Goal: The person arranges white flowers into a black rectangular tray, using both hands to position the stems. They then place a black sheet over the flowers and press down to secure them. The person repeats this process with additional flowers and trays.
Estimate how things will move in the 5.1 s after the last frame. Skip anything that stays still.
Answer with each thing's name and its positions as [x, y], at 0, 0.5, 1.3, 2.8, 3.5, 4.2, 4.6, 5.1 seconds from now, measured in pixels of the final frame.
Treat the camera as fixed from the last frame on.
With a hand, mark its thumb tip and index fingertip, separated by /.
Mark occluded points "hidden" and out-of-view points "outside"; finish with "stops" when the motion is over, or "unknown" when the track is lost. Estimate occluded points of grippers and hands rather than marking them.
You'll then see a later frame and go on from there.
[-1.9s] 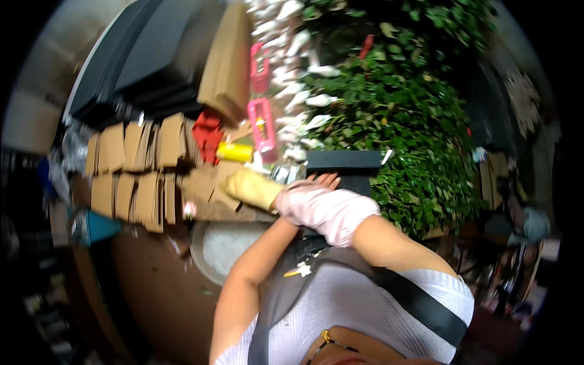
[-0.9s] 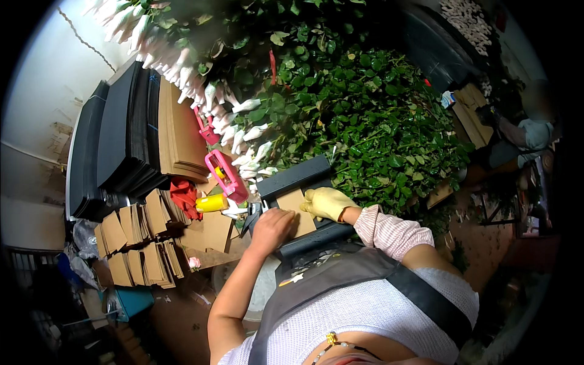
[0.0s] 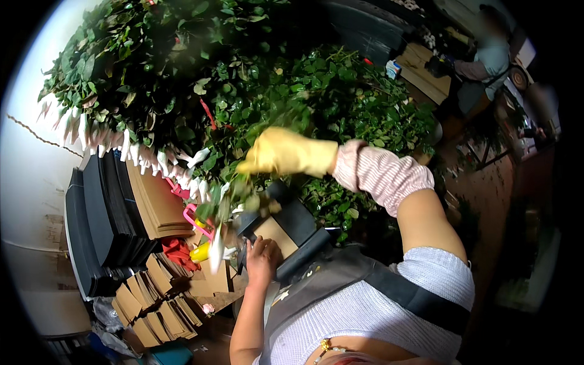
long-stemmed pale rose: [245, 178] [259, 203] [318, 232] [322, 224] hidden hidden hidden hidden
long-stemmed pale rose: hidden hidden [273, 157] [316, 213] hidden hidden hidden hidden
long-stemmed pale rose: hidden hidden hidden [270, 123] [321, 181] [312, 203] [312, 203] hidden
long-stemmed pale rose: hidden hidden hidden hidden hidden [288, 123] [285, 125] [318, 186]
left hand: [276, 251]/[274, 242] [279, 251]/[275, 241] [287, 262]/[281, 252] [281, 251]/[278, 246] [280, 247]/[262, 227] [276, 246]/[271, 233] [272, 240]/[270, 234] [273, 240]/[263, 227]
right hand: [251, 169]/[256, 167] [267, 242]/[252, 236] [288, 164]/[280, 157] [276, 120]/[275, 118] [346, 155]/[345, 157] [292, 124]/[293, 118] [340, 94]/[328, 93] [360, 165]/[358, 154]

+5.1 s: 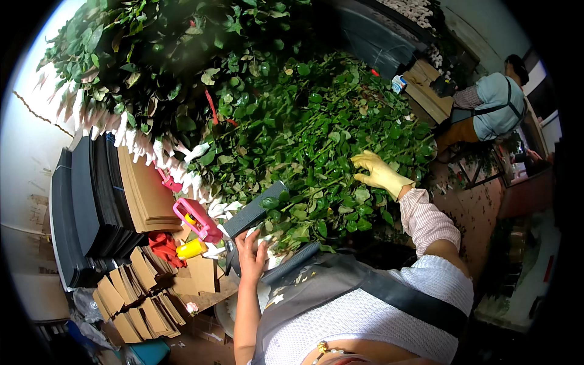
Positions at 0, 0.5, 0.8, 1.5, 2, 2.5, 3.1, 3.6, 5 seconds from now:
long-stemmed pale rose: hidden [284, 130] [279, 120] [281, 107] [319, 193] [304, 193] [302, 198] [302, 194] hidden
white mesh bud sleeves: hidden hidden hidden hidden [267, 233] [264, 226] [251, 232] [246, 234] [238, 242]
left hand: [264, 244]/[255, 231] [263, 245]/[251, 233] [265, 246]/[252, 232] [261, 243]/[249, 230] [268, 243]/[254, 223] [263, 228]/[255, 224] [246, 239]/[247, 247] [254, 239]/[245, 234] [234, 246]/[231, 248]
right hand: [356, 175]/[354, 164] [299, 134]/[296, 131] [290, 117]/[285, 113] [338, 69]/[326, 64] [361, 159]/[352, 154] [274, 223]/[277, 212] [271, 221]/[272, 217] [270, 219]/[274, 213] [267, 218]/[267, 214]

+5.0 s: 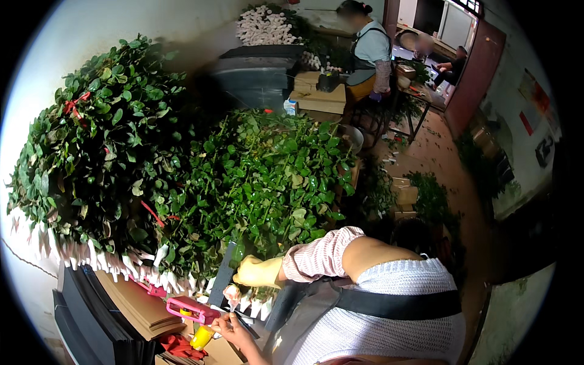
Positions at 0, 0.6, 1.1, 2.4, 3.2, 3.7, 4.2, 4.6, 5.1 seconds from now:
white mesh bud sleeves: [232, 308] [222, 314] [221, 322] [232, 329] [231, 338] [253, 318] [256, 320] [261, 360] hidden
left hand: [231, 313]/[229, 316] [231, 300]/[224, 306] [230, 302]/[226, 306] [237, 322]/[237, 326] [234, 330]/[235, 333] [263, 317]/[260, 319] [254, 320]/[256, 323] [249, 361]/[251, 357] [265, 327]/[260, 328]
right hand: [245, 278]/[244, 275] [244, 278]/[242, 275] [245, 278]/[243, 275] [261, 294]/[243, 280] [259, 297]/[237, 283] [267, 297]/[266, 293] [265, 299]/[264, 296] [273, 294]/[272, 293] [276, 287]/[274, 286]

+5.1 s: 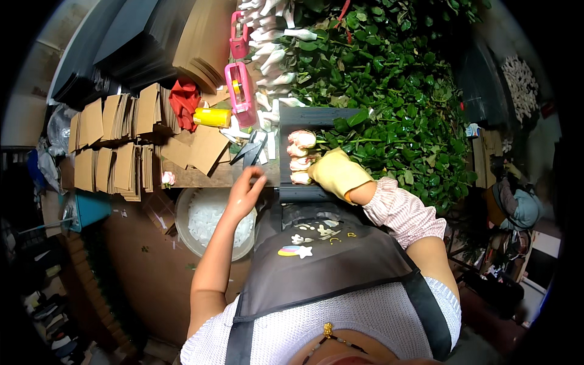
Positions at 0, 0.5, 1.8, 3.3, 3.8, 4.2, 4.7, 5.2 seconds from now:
small brown cardboard piece: [207, 150] [207, 150] [207, 150] [207, 150] [207, 150] [203, 150] [248, 123] [307, 158]
left hand: [267, 182]/[260, 174] [303, 185]/[287, 140] [305, 161]/[296, 150] [297, 150]/[291, 144] [306, 152]/[297, 143] [312, 152]/[298, 139] [303, 150]/[299, 131] [282, 151]/[282, 142]
right hand: [323, 177]/[321, 174] [316, 168]/[321, 161] [321, 152]/[322, 142] [309, 146]/[307, 141] [314, 146]/[314, 142] [217, 150]/[213, 144] [261, 133]/[263, 123] [318, 159]/[326, 172]

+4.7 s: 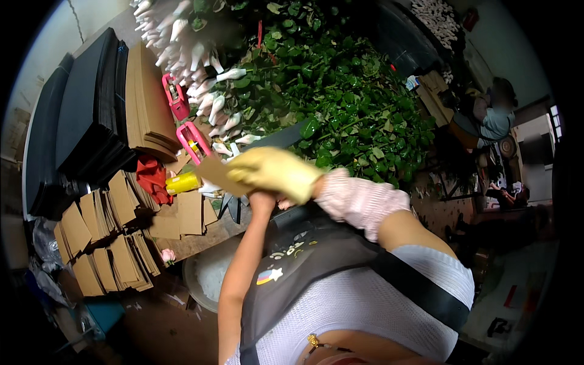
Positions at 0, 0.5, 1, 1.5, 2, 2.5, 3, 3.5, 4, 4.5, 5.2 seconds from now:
black corrugated wrapping sheet: [278, 140] [278, 140] [283, 144] [310, 182] [300, 180] [301, 181] [292, 178] stops
small brown cardboard piece: [222, 174] [285, 182] [284, 183] [277, 173] [272, 167] hidden hidden hidden hidden hidden hidden
black and metal stapler: [232, 206] [232, 206] [232, 206] [232, 206] [232, 206] [232, 206] [237, 196] [247, 195] [255, 195] [256, 208] [248, 199]
left hand: [277, 177]/[266, 162] [259, 186]/[256, 178] [292, 206]/[274, 165] [279, 185]/[270, 165] [289, 193]/[292, 179] [289, 195]/[294, 181] [245, 204]/[232, 197] [252, 217]/[246, 199] [252, 215]/[245, 203] [256, 219]/[251, 214] [230, 180]/[230, 175]
right hand: [237, 178]/[234, 169] [295, 179]/[306, 186] [314, 198]/[329, 203] [315, 198]/[307, 170] [290, 169]/[294, 164] [284, 161]/[275, 153] [303, 182]/[285, 168] [305, 182]/[287, 168] [305, 179]/[287, 166] [309, 173]/[289, 162] [307, 178]/[289, 166]

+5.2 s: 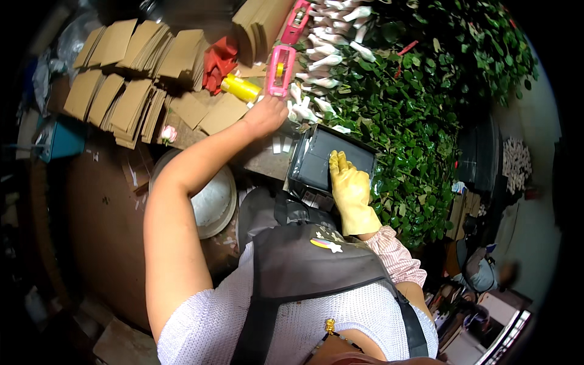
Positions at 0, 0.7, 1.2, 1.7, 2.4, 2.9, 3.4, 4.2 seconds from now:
black corrugated wrapping sheet: [328, 164] [363, 166] [352, 166] [338, 166] [341, 163] [330, 160] [344, 164] [342, 164]
black and metal stapler: [294, 148] [301, 133] [400, 195] [396, 205] [417, 209] [309, 133] [296, 136] [296, 136]
left hand: [280, 121]/[284, 117] [278, 155]/[274, 135] [331, 189]/[364, 147] [329, 178]/[348, 157] [336, 181]/[348, 151] [278, 143]/[273, 112] [274, 88]/[264, 92] [321, 143]/[306, 147]
right hand: [341, 175]/[336, 153] [297, 208]/[339, 150] [358, 193]/[379, 178] [359, 215]/[370, 198] [369, 206]/[377, 195] [362, 176]/[371, 162] [361, 183]/[367, 163] [370, 193]/[376, 175]

